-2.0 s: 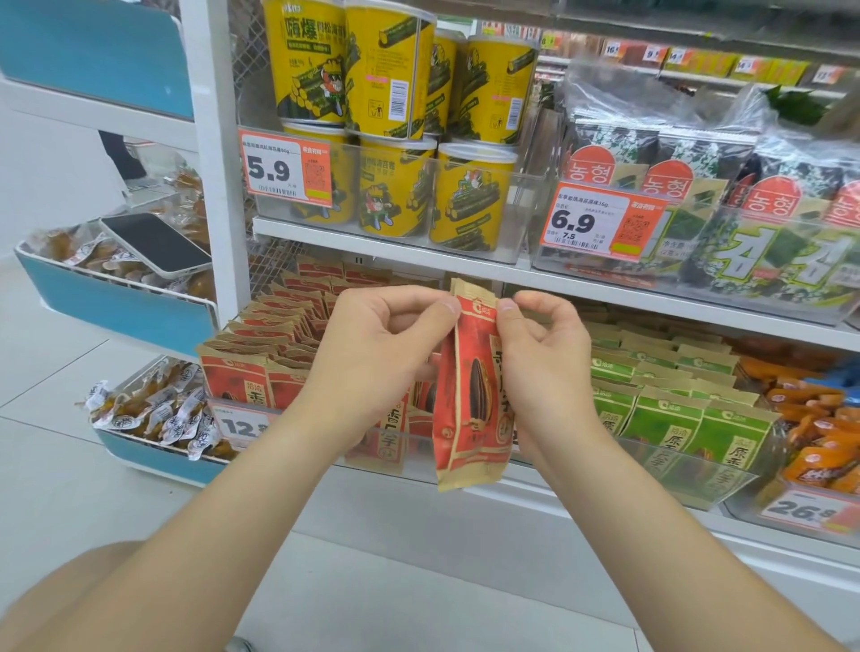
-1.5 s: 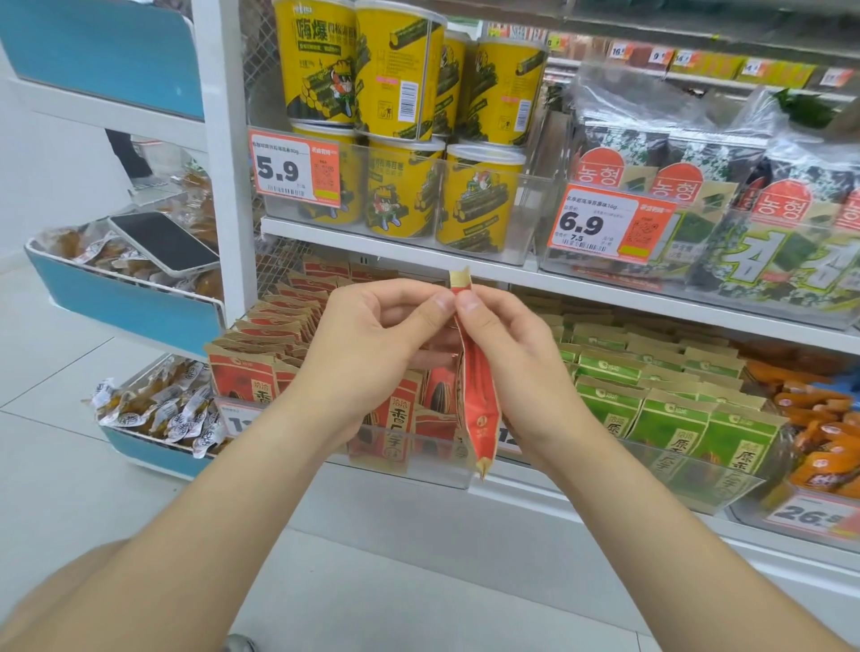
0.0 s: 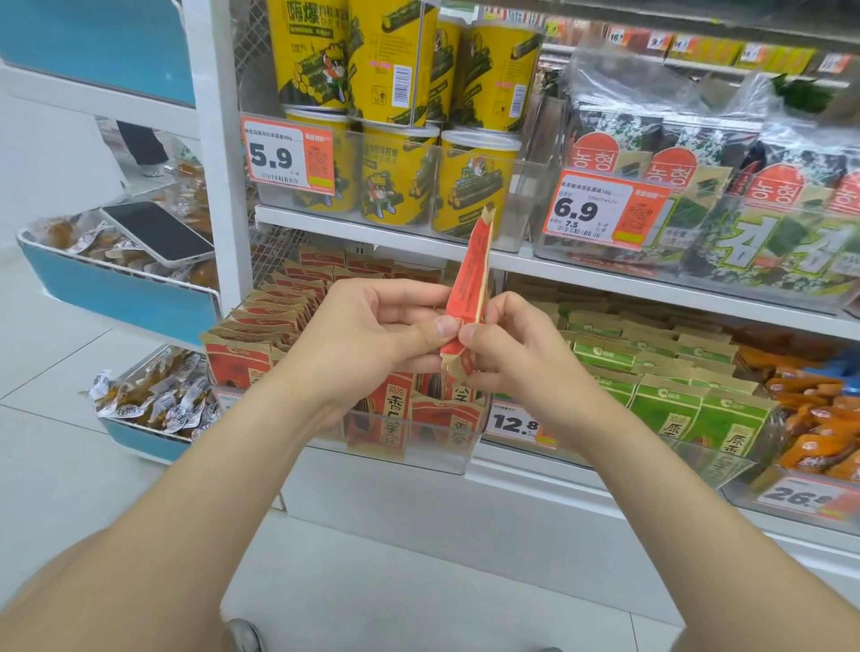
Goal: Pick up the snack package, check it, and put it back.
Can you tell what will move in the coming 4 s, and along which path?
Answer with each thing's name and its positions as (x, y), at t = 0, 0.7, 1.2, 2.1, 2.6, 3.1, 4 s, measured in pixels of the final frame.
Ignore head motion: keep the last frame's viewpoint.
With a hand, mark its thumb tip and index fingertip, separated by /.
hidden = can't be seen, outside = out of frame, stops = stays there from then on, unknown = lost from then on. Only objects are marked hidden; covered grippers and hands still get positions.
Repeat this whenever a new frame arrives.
red sunflower seed packet: (468, 293) (470, 299) (457, 339) (448, 382) (444, 372) (446, 347) (433, 285)
left hand: (452, 327)/(457, 299) (452, 340)/(449, 303) (455, 305)/(435, 283) (444, 284)/(426, 310) (440, 282)/(435, 307) (417, 262)/(430, 277) (404, 264)/(417, 264)
right hand: (460, 331)/(484, 335) (463, 376)/(454, 335) (468, 304)/(443, 287) (456, 326)/(463, 355) (466, 314)/(472, 357) (457, 295)/(453, 307) (481, 278)/(441, 299)

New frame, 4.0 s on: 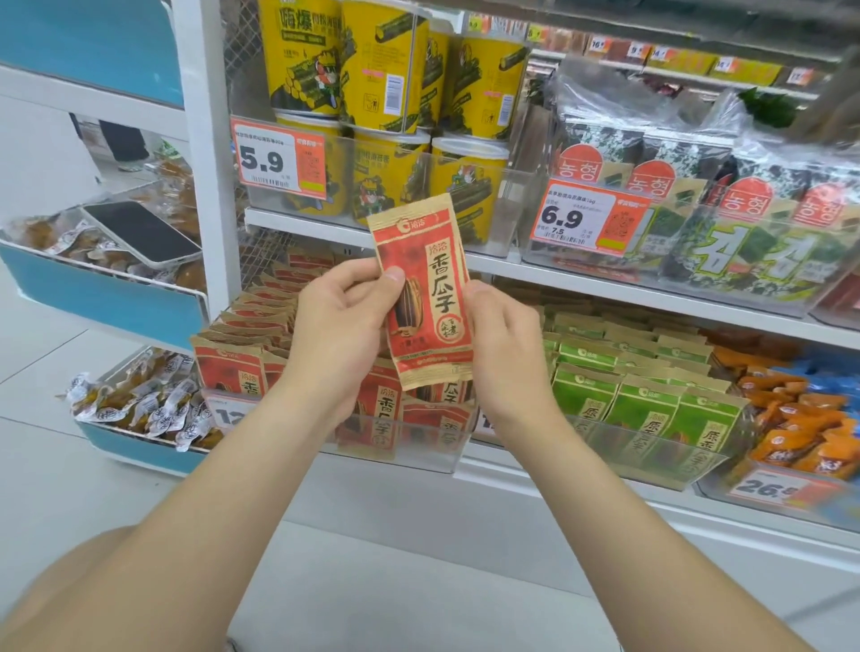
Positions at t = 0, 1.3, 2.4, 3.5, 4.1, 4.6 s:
red sunflower seed packet: (425, 292) outside hidden hidden hidden outside
left hand: (397, 272)/(409, 272) outside unknown
right hand: (472, 285)/(433, 306) outside unknown

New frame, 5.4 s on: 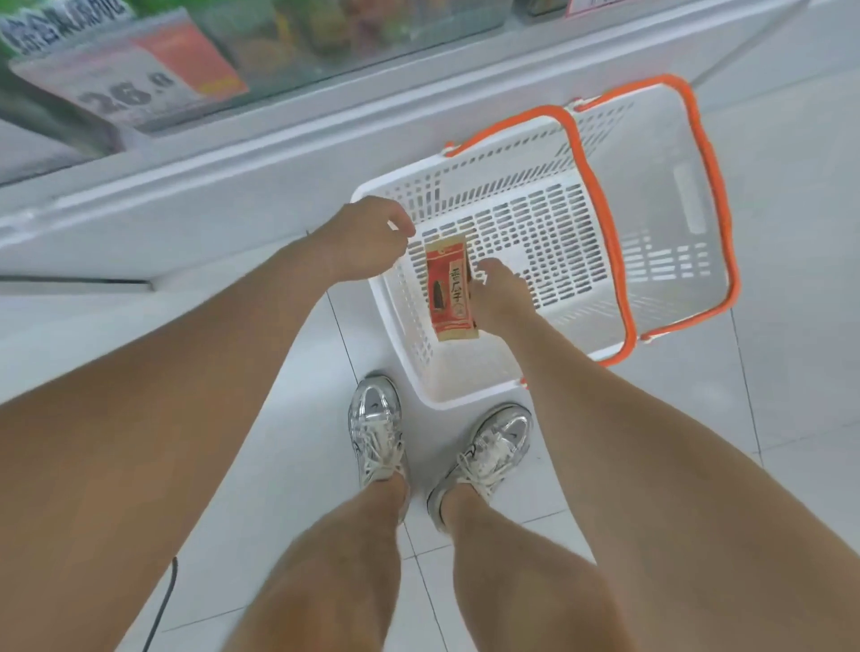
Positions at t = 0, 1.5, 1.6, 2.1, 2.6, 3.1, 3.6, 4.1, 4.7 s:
red sunflower seed packet: (451, 288) (457, 307) (457, 307) (457, 307) hidden hidden hidden hidden hidden

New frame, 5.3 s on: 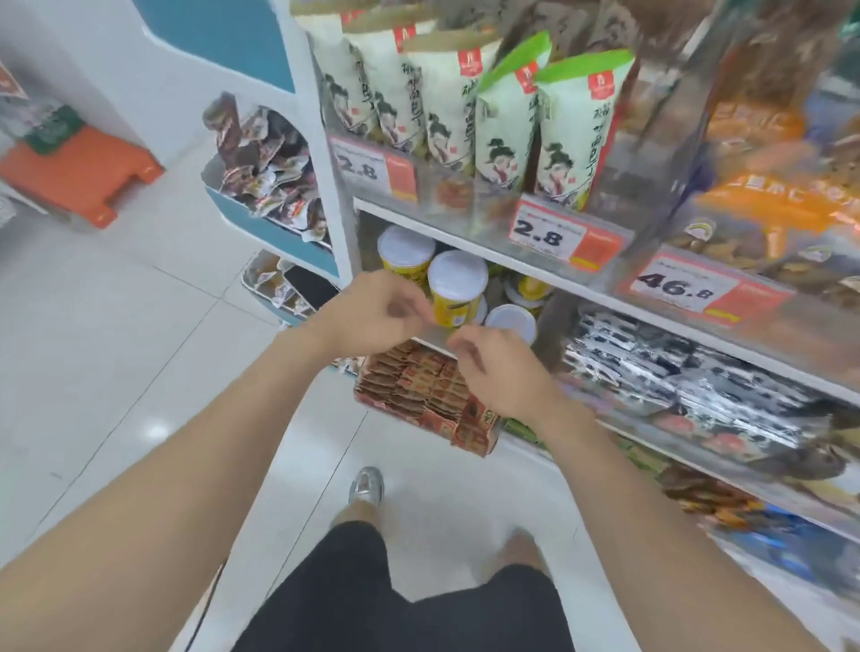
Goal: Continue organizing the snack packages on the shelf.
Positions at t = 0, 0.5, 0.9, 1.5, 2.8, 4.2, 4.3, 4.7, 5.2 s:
red sunflower seed packet: hidden hidden (476, 412) (475, 414) (486, 423) (482, 432) (477, 431) (476, 441) (476, 428)
left hand: (421, 319)/(434, 326) (447, 391)/(453, 393) (467, 396)/(472, 396) (465, 410)/(472, 405) (480, 404)/(487, 402) (478, 419)/(488, 411) (476, 419)/(484, 418) (479, 436)/(486, 425) (473, 423)/(479, 412)
right hand: (466, 349)/(450, 348) (478, 400)/(473, 392) (487, 399)/(484, 393) (490, 413)/(488, 399) (503, 410)/(492, 402) (484, 430)/(486, 435) (483, 429)/(483, 436) (488, 434)/(485, 432) (471, 441)/(488, 428)

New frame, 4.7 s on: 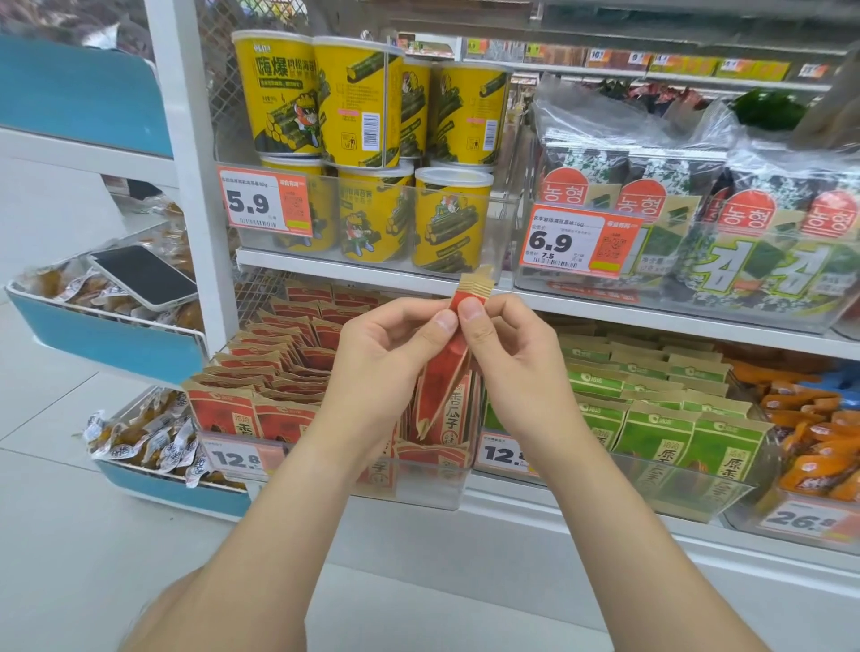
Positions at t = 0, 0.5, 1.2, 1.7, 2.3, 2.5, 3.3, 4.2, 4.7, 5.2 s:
red sunflower seed packet: (446, 356) (441, 329) (447, 301) (436, 300) (417, 311) (425, 339) (455, 372) (446, 386) (438, 399) (421, 382)
left hand: (450, 321)/(457, 312) (433, 308)/(438, 293) (434, 333)/(432, 318) (424, 378)/(424, 313) (406, 365)/(414, 307) (402, 321)/(423, 317) (459, 323)/(432, 321) (426, 327)/(432, 340) (442, 323)/(424, 339) (404, 303)/(413, 317)
right hand: (467, 301)/(460, 331) (437, 345)/(463, 321) (448, 341)/(466, 318) (438, 379)/(445, 309) (425, 379)/(445, 309) (404, 411)/(452, 299) (479, 309)/(467, 323) (468, 326)/(462, 346) (469, 322)/(477, 369) (433, 330)/(436, 358)

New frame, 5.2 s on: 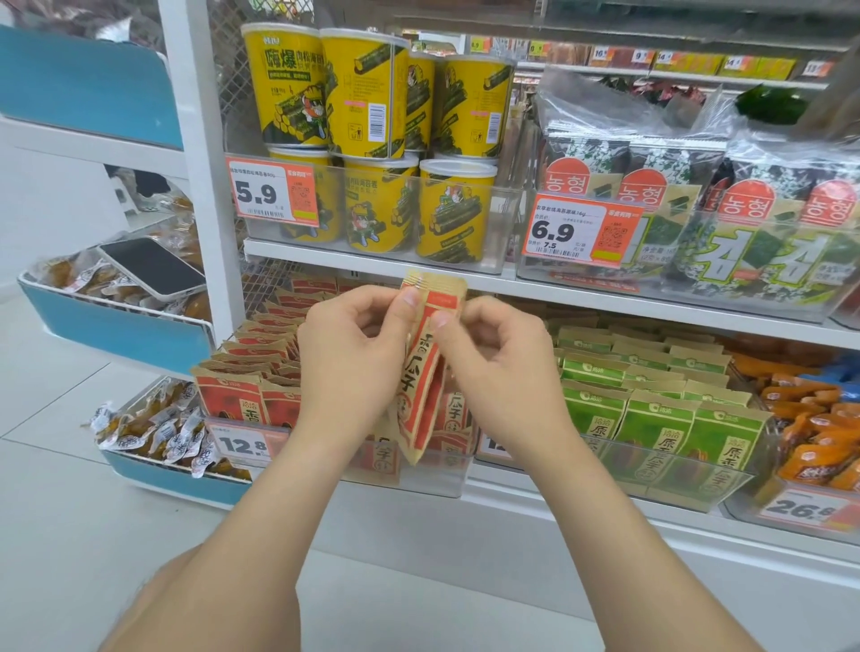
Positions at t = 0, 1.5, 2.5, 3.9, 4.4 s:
red sunflower seed packet: (425, 366) (430, 294) (460, 320) (440, 418) (437, 410)
left hand: (409, 289)/(417, 303) (434, 336)/(413, 291) (430, 342)/(446, 306) (434, 410)/(436, 399) (434, 421)/(431, 387)
right hand: (437, 314)/(439, 342) (456, 330)/(447, 297) (481, 324)/(505, 296) (453, 351)/(445, 352) (451, 358)/(445, 358)

